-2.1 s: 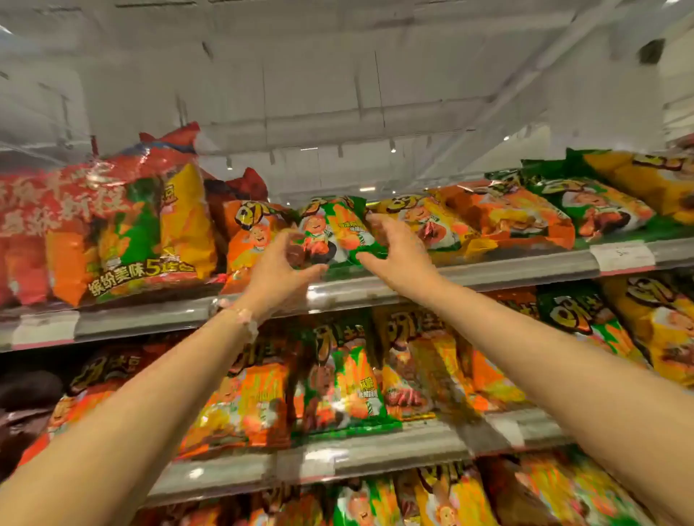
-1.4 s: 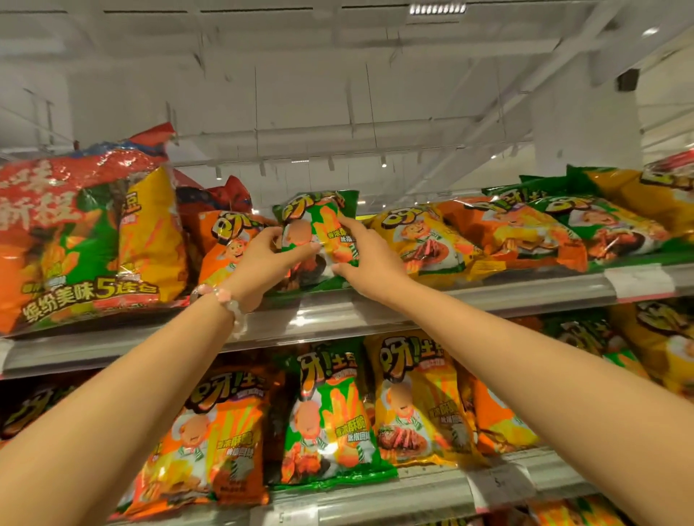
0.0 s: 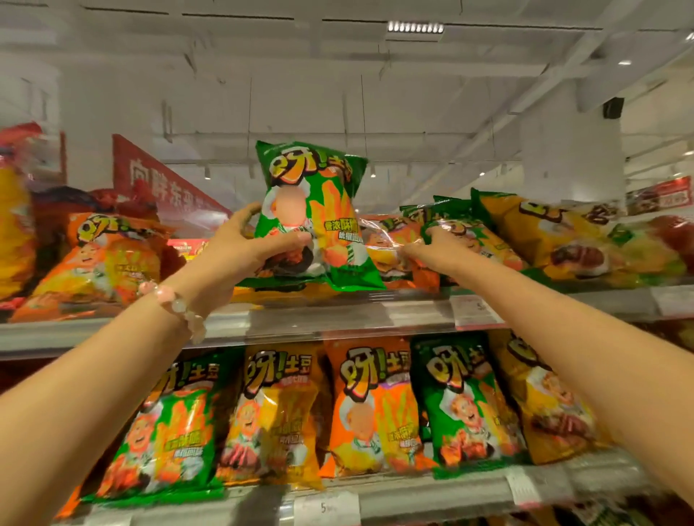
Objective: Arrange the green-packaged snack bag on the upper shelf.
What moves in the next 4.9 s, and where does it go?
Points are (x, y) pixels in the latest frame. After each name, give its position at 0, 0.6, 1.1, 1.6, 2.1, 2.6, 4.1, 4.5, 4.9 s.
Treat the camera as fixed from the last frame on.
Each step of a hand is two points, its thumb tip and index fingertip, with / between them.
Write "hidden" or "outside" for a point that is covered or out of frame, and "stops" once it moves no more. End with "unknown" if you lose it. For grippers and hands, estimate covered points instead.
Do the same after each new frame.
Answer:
green snack bag: (312, 217) (302, 218) (211, 215) (59, 252) (71, 247) (162, 237) (488, 228) (482, 227) (417, 210)
orange snack bag: (393, 249) (378, 248) (357, 187) (211, 218) (219, 251) hidden (184, 262) stops
yellow snack bag: (548, 236) (548, 236) (548, 236) (548, 236) (548, 236) (548, 236) (560, 237) (554, 235) (515, 189)
left hand: (308, 234)/(283, 202) (302, 238)/(266, 203) (196, 235)/(182, 203) (32, 282)/(27, 240) (48, 282)/(49, 236) (140, 268)/(137, 228) (487, 244)/(436, 216) (483, 246)/(437, 216) (413, 229)/(372, 203)
right hand: (398, 250)/(418, 245) (381, 259)/(394, 231) (357, 205)/(380, 177) (192, 239)/(219, 198) (176, 254)/(204, 243) (184, 203)/(229, 197) (550, 248)/(583, 204) (545, 239)/(574, 211) (501, 199)/(537, 167)

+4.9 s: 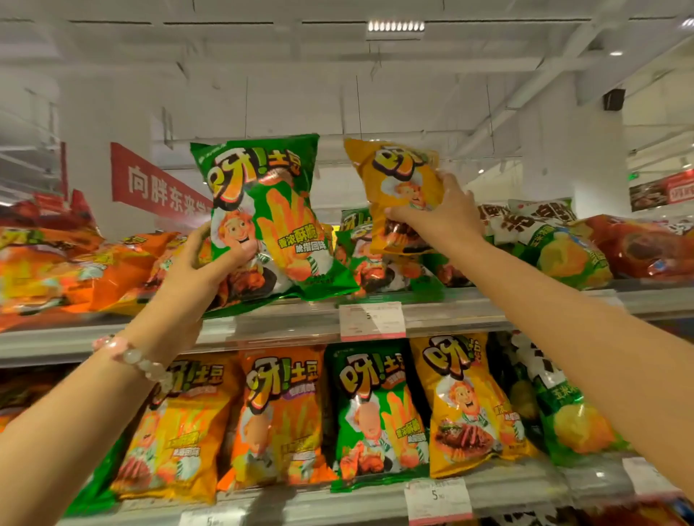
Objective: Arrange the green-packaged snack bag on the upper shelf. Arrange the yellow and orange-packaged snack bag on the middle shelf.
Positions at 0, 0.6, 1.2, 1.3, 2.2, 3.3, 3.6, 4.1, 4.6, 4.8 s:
green snack bag: (266, 222) (185, 242) (221, 255) (233, 254) (452, 178) (454, 238) (457, 230) stops
yellow snack bag: (399, 195) (281, 244) (295, 263) stops
yellow snack bag: (466, 401) (466, 401) (466, 401) (466, 401) (466, 401) (466, 401) (466, 401) (461, 396) (456, 397) (449, 402)
left hand: (252, 242)/(236, 214) (139, 266)/(137, 234) (159, 288)/(160, 248) (178, 286)/(175, 245) (440, 306)/(401, 226) (447, 321)/(412, 255) (432, 362)/(420, 323) (416, 492)/(396, 390) stops
right hand: (384, 206)/(434, 171) (259, 246)/(310, 207) (288, 219)/(313, 221) (298, 201)/(319, 203) (470, 190)/(500, 158) (487, 228)/(502, 216) (517, 300)/(518, 274) (466, 415)/(487, 353) (478, 421)/(482, 366) (474, 431)/(478, 365)

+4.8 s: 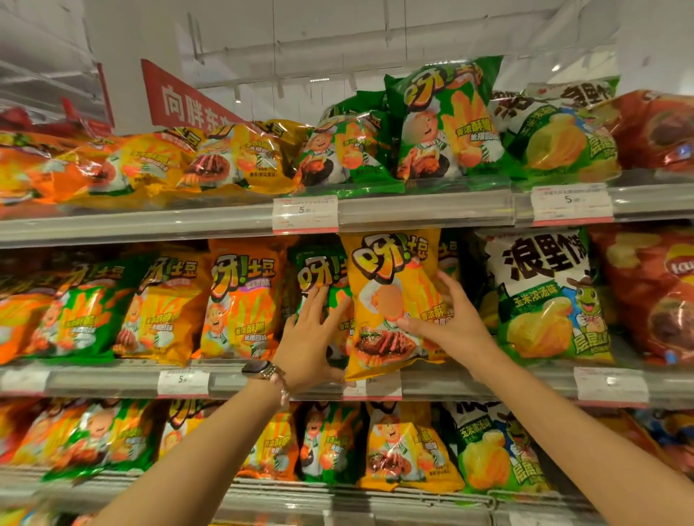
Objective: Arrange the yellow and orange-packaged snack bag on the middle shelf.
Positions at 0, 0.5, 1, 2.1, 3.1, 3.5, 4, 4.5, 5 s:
yellow snack bag: (393, 300) (337, 299) (310, 297) (243, 300) stops
orange snack bag: (245, 300) (250, 296) (247, 294) (142, 298) (158, 302) (165, 305) (170, 313) (172, 306) (138, 296)
green snack bag: (85, 307) (85, 307) (85, 307) (85, 307) (85, 307) (97, 306) (134, 307) (93, 294) (17, 298)
left hand: (356, 373)/(348, 293) (270, 333)/(212, 277) (260, 319)/(205, 272) (131, 317)/(81, 265) (113, 335)/(67, 272) (59, 319)/(43, 284) (78, 334)/(69, 296) (22, 317)/(21, 277) outside
right hand: (399, 324)/(433, 268) (317, 320)/(381, 263) (277, 320)/(353, 267) (216, 322)/(275, 284) (104, 316)/(172, 264) (108, 315)/(165, 270) (105, 331)/(160, 284) (110, 312)/(160, 272) (68, 303)/(117, 270)

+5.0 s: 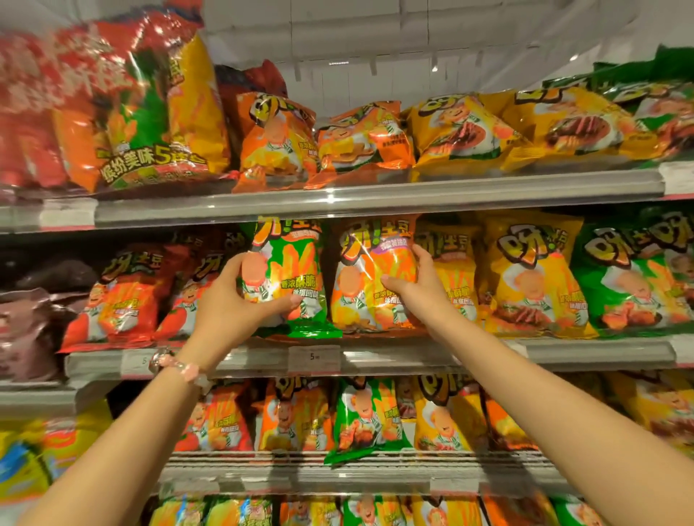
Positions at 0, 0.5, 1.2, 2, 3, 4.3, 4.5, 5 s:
orange snack bag: (376, 273) (361, 283) (353, 283) (344, 283) stops
green snack bag: (284, 274) (295, 278) (387, 282) (579, 294) outside outside outside outside
left hand: (302, 299)/(266, 257) (312, 304)/(271, 261) (386, 298)/(352, 257) (621, 301)/(564, 282) (656, 360)/(653, 273) (655, 361)/(650, 294) (673, 387)/(681, 354) (599, 467)/(603, 402)
right hand: (381, 277)/(409, 242) (355, 288)/(383, 264) (388, 278)/(415, 256) (621, 285)/(603, 267) outside outside outside (690, 413)/(693, 374)

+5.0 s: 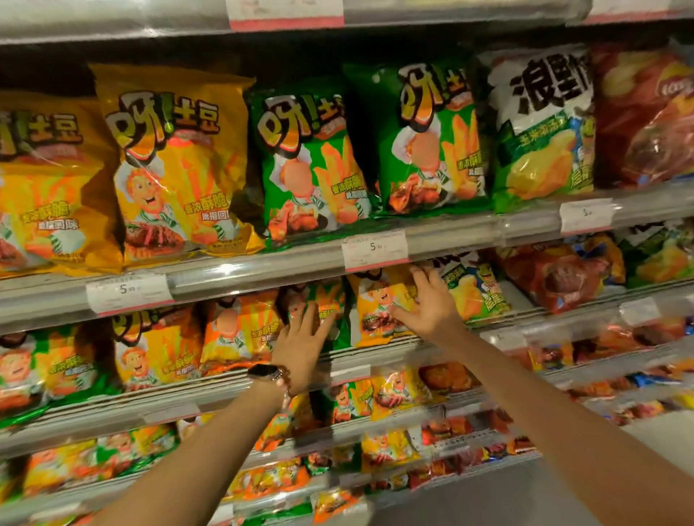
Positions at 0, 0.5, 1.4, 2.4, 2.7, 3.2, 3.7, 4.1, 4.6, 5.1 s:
yellow snack bag: (385, 306) (382, 303) (341, 315) (323, 319) (296, 318) hidden hidden hidden (305, 314) (305, 314)
orange snack bag: (241, 329) (241, 329) (252, 328) (218, 346) (190, 359) (197, 363) (224, 352) (242, 348) (204, 376) (153, 387)
left hand: (317, 367)/(331, 306) (298, 357)/(331, 309) (279, 333)/(214, 323) (213, 360)/(172, 318) (182, 391)/(130, 329) (187, 401)/(140, 357) (227, 378)/(157, 336) (159, 371)/(138, 344) (52, 374)/outside (24, 365)/(4, 353)
right hand: (388, 308)/(407, 267) (382, 306)/(405, 271) (334, 325)/(358, 284) (287, 329)/(347, 286) (247, 334)/(308, 292) (250, 343)/(264, 315) (192, 358)/(260, 305) (217, 358)/(263, 309) (175, 407)/(198, 356) (108, 429)/(135, 385)

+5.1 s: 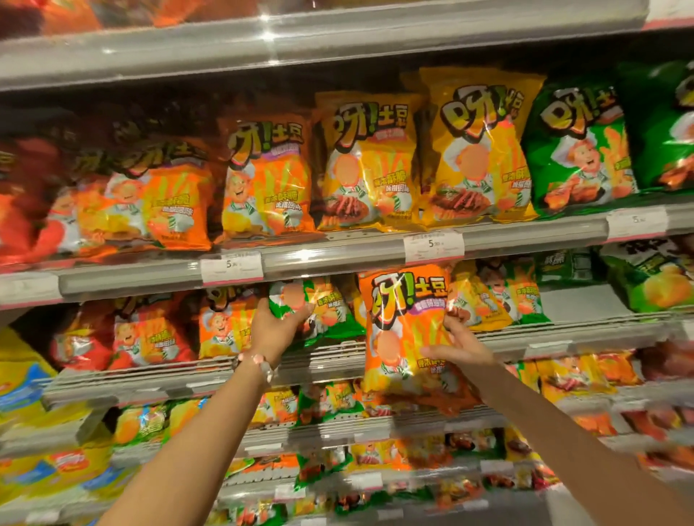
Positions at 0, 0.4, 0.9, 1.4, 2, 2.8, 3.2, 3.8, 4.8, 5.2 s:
yellow snack bag: (477, 298) (477, 298) (477, 298) (477, 298) (477, 298) (430, 297) (409, 301) (415, 301) (429, 282) (429, 282)
orange snack bag: (412, 334) (378, 335) (311, 311) (323, 313) (299, 314) (299, 314) (299, 314) (299, 314) hidden hidden
green snack bag: (314, 309) (268, 333) (204, 349) (247, 347) (371, 342) (585, 322) (590, 279) (566, 284) (564, 265) (564, 265)
left hand: (313, 306)/(278, 300) (265, 337)/(233, 311) (196, 364)/(164, 342) (238, 363)/(219, 338) (361, 345)/(335, 325) (534, 325)/(524, 310) (472, 329)/(492, 286) (466, 339)/(482, 296) (505, 434)/(507, 382) (478, 433)/(471, 377)
right hand: (414, 356)/(422, 326) (379, 347)/(393, 314) (303, 299)/(321, 277) (315, 297)/(338, 278) (375, 341)/(403, 304) (615, 323)/(626, 306) (622, 270)/(640, 256) (596, 276)/(594, 272) (590, 365)/(582, 354) (570, 379)/(590, 351)

